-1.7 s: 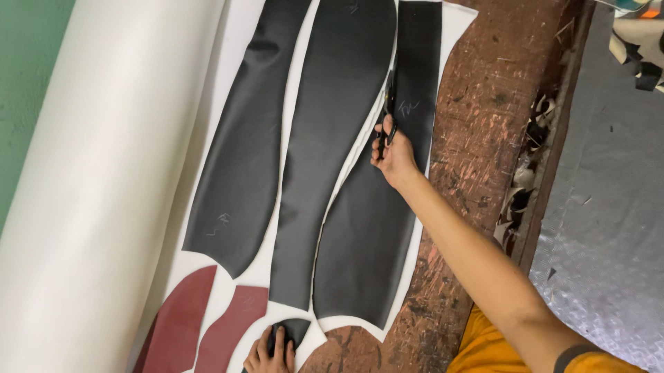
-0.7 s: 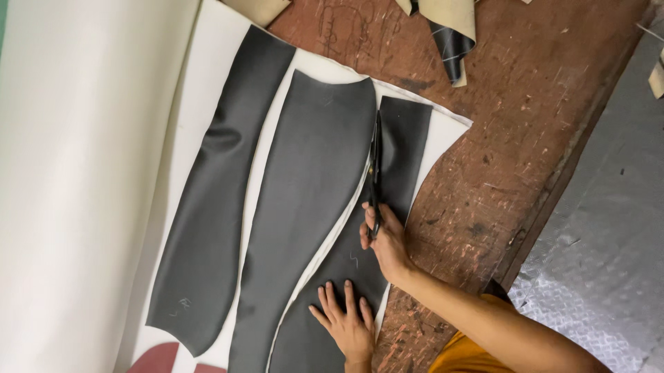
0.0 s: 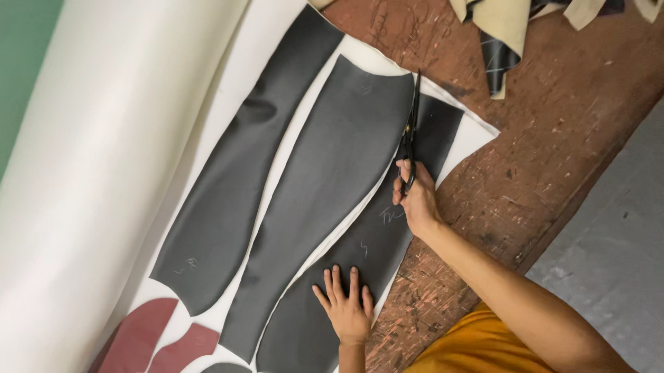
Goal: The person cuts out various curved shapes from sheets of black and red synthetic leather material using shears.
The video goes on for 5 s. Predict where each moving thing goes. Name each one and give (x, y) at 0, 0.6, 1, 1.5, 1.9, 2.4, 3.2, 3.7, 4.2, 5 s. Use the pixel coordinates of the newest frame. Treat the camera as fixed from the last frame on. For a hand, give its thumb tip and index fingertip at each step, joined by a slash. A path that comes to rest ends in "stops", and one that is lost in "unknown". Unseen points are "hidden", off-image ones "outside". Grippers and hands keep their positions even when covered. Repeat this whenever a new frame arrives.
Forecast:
black tailor's shears: (410, 140) (477, 121) (581, 112) hidden hidden hidden hidden hidden hidden (383, 101)
long black leather panel: (358, 254) (389, 289) (459, 298) (459, 309) (416, 328) outside outside outside outside hidden
left hand: (364, 288)/(353, 269) (391, 298)/(378, 277) (397, 266)/(374, 254) (338, 332)/(313, 344) (336, 342)/(323, 349) outside outside outside outside outside
right hand: (408, 163)/(397, 165) (479, 145)/(467, 147) (576, 131)/(581, 118) (556, 141)/(564, 111) (468, 215)/(453, 189) (357, 289)/(342, 268) (261, 297)/(245, 284) outside outside (281, 308)/(279, 298)

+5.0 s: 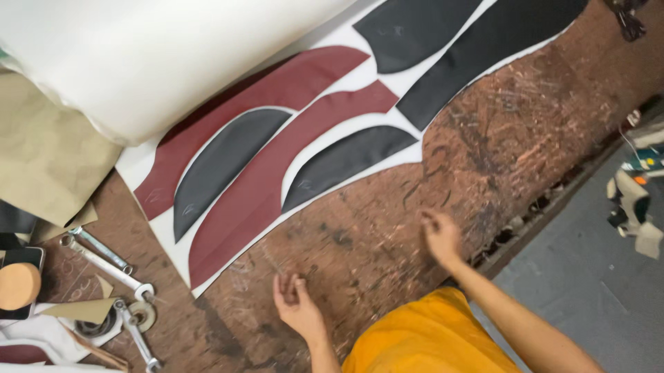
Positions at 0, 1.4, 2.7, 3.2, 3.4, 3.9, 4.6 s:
long black leather panel: (498, 39) (539, 25) (536, 131) (532, 165) (540, 160) (592, 163) outside
small black crescent leather piece: (348, 161) (344, 183) (404, 281) stops
large white foam roll: (166, 52) (166, 52) (264, 45) (307, 32) (335, 27) outside outside
white foam sheet with leather pieces: (376, 75) (389, 92) (392, 226) (394, 238) (398, 231) (432, 209) (444, 198)
left hand: (295, 281)/(275, 275) (328, 193)/(323, 199) (271, 96)/(248, 59) (261, 111)/(252, 86) (312, 125)/(301, 107) (506, 137)/(488, 119) (491, 145)/(467, 138)
right hand: (427, 222)/(427, 212) (550, 73)/(555, 71) (557, 173)/(565, 172) (564, 189)/(569, 190) (575, 181)/(577, 186) outside outside

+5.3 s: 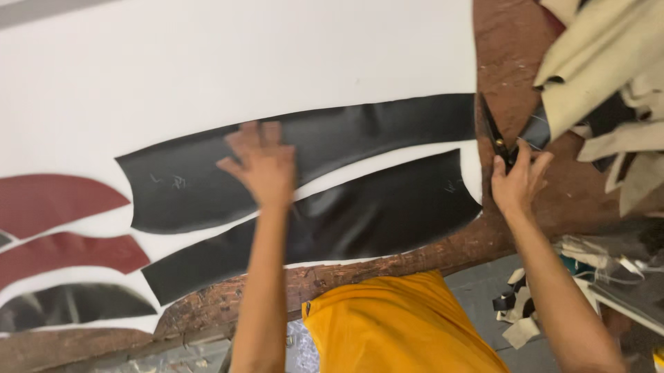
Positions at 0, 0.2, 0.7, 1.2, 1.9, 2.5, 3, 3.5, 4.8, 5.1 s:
black tailor's shears: (500, 145) (500, 145) (512, 147) (540, 165) (529, 134) (524, 118) (501, 124) (494, 121) (387, 137) (368, 147)
left hand: (290, 150)/(273, 126) (391, 138)/(382, 109) (464, 129)/(451, 92) (402, 128)/(388, 108) (444, 155)/(425, 130) (452, 158)/(429, 136) (454, 164)/(432, 142) (388, 183)/(352, 179) (420, 190)/(397, 162) (424, 200)/(409, 169)
right hand: (495, 160)/(517, 143) (501, 165)/(516, 152) (515, 179)/(519, 162) (557, 195)/(538, 190) (564, 139)/(535, 145) (577, 112)/(548, 113) (550, 113)/(526, 118) (538, 104)/(510, 105) (440, 116)/(429, 114) (423, 126)/(411, 123)

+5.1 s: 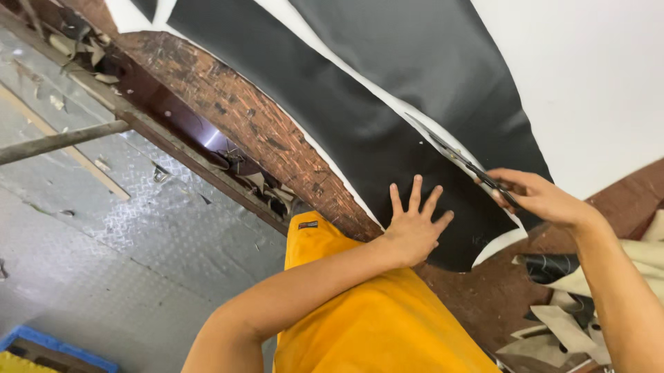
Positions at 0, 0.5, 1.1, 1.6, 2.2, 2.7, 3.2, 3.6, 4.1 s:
black tailor's shears: (467, 166) (462, 171) (441, 146) (428, 140) (390, 117) (360, 100) (351, 97) (342, 76) (346, 54)
left hand: (433, 246)/(450, 212) (429, 257)/(444, 231) (315, 90)/(286, 47) (317, 98)/(290, 55) (314, 105)/(285, 63) (295, 114)/(285, 78) (295, 119)/(279, 69) (300, 118)/(282, 66) (302, 114)/(285, 64)
right hand: (503, 199)/(486, 183) (493, 201)/(476, 190) (464, 175)/(451, 165) (449, 165)/(438, 158) (411, 141)/(402, 136) (384, 126)/(378, 121) (373, 121)/(370, 116) (364, 102)/(363, 93) (378, 71)/(372, 68)

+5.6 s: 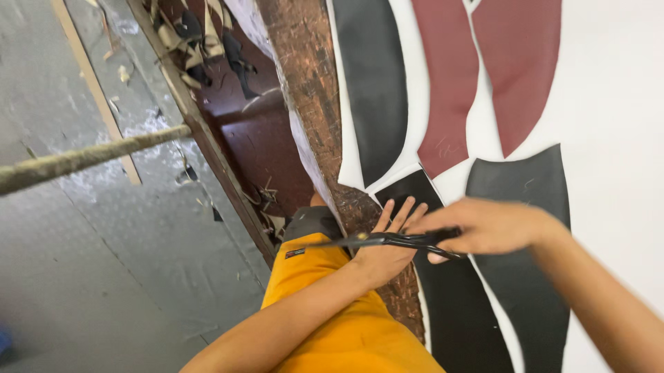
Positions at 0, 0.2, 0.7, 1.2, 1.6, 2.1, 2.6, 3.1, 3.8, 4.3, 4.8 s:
black tailor's shears: (379, 239) (436, 217) (412, 246) (413, 246) (410, 230) (412, 202) (418, 193) (421, 192) (425, 151) (432, 131) (421, 125)
left hand: (408, 249)/(425, 223) (378, 208)/(396, 180) (381, 161)/(384, 126) (375, 172)/(379, 136) (378, 181)/(394, 137) (376, 176)/(392, 134) (382, 155)/(395, 91) (381, 173)/(388, 114) (383, 177)/(390, 119) (371, 149)/(367, 87) (375, 173)/(367, 113)
right hand: (435, 255)/(408, 237) (456, 259)/(432, 247) (428, 283)/(403, 272) (424, 281)/(406, 272) (418, 267)/(403, 257) (414, 242)/(405, 229) (422, 233)/(413, 223) (431, 228)/(420, 218) (437, 188)/(428, 181) (455, 159)/(440, 151) (447, 153)/(434, 141)

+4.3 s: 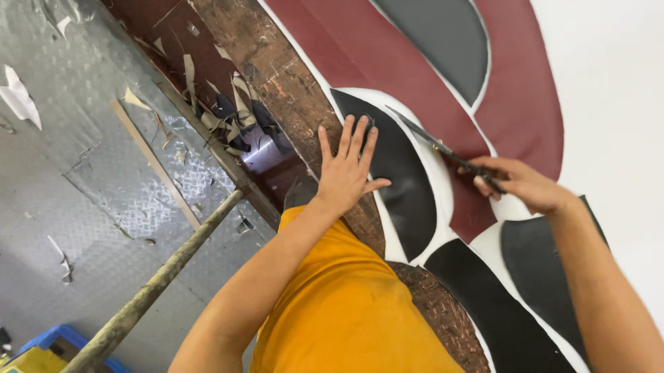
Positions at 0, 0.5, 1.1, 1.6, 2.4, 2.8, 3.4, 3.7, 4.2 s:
black tailor's shears: (448, 153) (435, 150) (414, 133) (429, 121) (482, 125) stops
small black crescent leather piece: (396, 171) (396, 171) (396, 171) (409, 197) (384, 169) hidden hidden outside outside
left hand: (389, 184)/(373, 128) (398, 205)/(378, 151) (397, 206)/(379, 152) (396, 205)/(371, 152) (335, 135)/(347, 108) outside outside outside (356, 10)/outside
right hand: (475, 179)/(459, 173) (465, 176)/(451, 164) (454, 152)/(433, 141) (456, 145)/(444, 134) (459, 156)/(479, 137) (424, 103)/(443, 91) (342, 40)/(356, 31) (310, 78)/(326, 71) (404, 185)/(415, 177)

